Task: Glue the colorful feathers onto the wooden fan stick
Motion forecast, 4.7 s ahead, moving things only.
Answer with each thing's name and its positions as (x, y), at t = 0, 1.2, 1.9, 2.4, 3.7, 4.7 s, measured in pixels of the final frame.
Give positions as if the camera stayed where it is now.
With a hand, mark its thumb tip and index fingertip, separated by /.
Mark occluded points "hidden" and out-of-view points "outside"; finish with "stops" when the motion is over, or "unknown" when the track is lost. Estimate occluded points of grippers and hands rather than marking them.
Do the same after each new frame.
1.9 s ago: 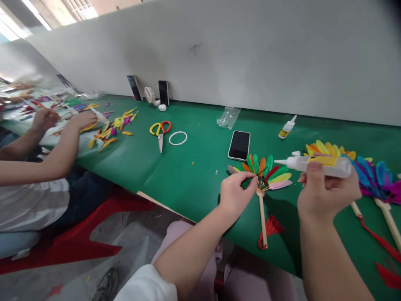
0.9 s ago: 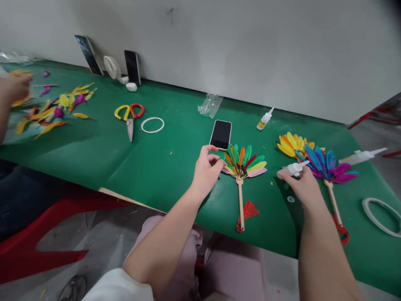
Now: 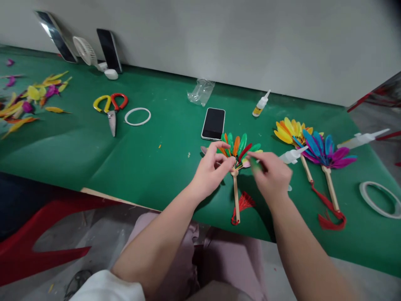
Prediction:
green feather: (256, 163) (269, 156) (267, 158) (266, 159) (263, 159) (262, 159)
left hand: (234, 159)/(231, 149) (225, 162)/(222, 170) (232, 175)/(235, 174) (235, 179)/(239, 169) (233, 179)/(239, 174) (235, 180)/(238, 173)
right hand: (251, 161)/(247, 154) (257, 158)/(267, 154) (255, 159)/(265, 155) (255, 159)/(265, 156) (257, 155)/(263, 159) (251, 171)/(240, 170)

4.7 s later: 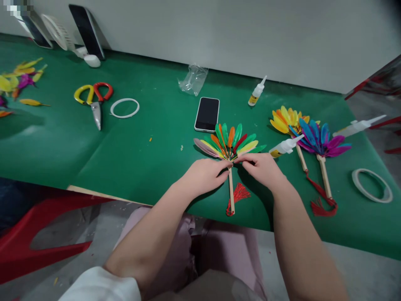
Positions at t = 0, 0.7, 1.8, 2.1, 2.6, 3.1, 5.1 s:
left hand: (229, 172)/(233, 165) (228, 171)/(232, 166) (229, 171)/(231, 166) (229, 171)/(232, 165) (227, 162)/(229, 155) (224, 155)/(221, 156) unknown
right hand: (245, 162)/(234, 162) (245, 162)/(232, 161) (244, 163)/(233, 163) (244, 164)/(232, 161) (247, 156)/(239, 154) (241, 153)/(243, 155) (241, 152)/(249, 163)

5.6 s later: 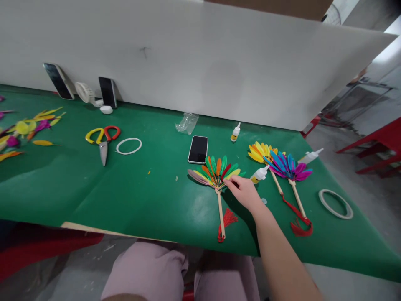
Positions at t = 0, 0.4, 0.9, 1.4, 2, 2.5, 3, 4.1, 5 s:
right hand: (226, 181)/(232, 190) (231, 179)/(228, 180) (230, 188)/(221, 189) (230, 189)/(220, 190) (230, 188)/(220, 189) (227, 187)/(225, 186) (228, 189)/(230, 191) (245, 195)/(239, 195) (237, 198)/(233, 198)

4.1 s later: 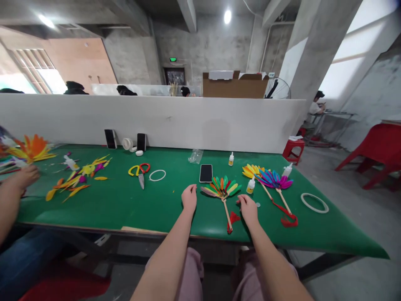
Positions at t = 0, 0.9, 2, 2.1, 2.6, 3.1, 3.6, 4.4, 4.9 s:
multicolored feather fan with wooden handle: (224, 196) (224, 196) (224, 190) (224, 190) (223, 189) (232, 182) (224, 188) (224, 200) (224, 200)
left hand: (195, 187)/(197, 187) (199, 187)/(201, 188) (197, 186)/(197, 186) (197, 186)/(197, 186) (198, 187)/(200, 186) (200, 185)/(200, 186) (201, 185)/(202, 186) (207, 188)/(206, 193) (209, 190)/(208, 193)
right hand: (241, 196)/(238, 200) (236, 200)/(234, 203) (229, 208)/(232, 210) (229, 208)/(231, 209) (231, 206)/(231, 206) (234, 202)/(232, 205) (231, 204)/(233, 206) (234, 209)/(239, 212) (226, 199)/(222, 198)

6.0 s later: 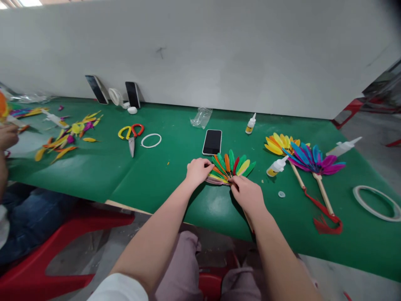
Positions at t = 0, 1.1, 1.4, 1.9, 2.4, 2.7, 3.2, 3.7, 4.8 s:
left hand: (214, 165)/(212, 168) (205, 163)/(205, 168) (208, 163)/(207, 168) (215, 157)/(212, 161) (219, 155)/(216, 159) (219, 156)/(216, 159) (216, 160)/(214, 163) stops

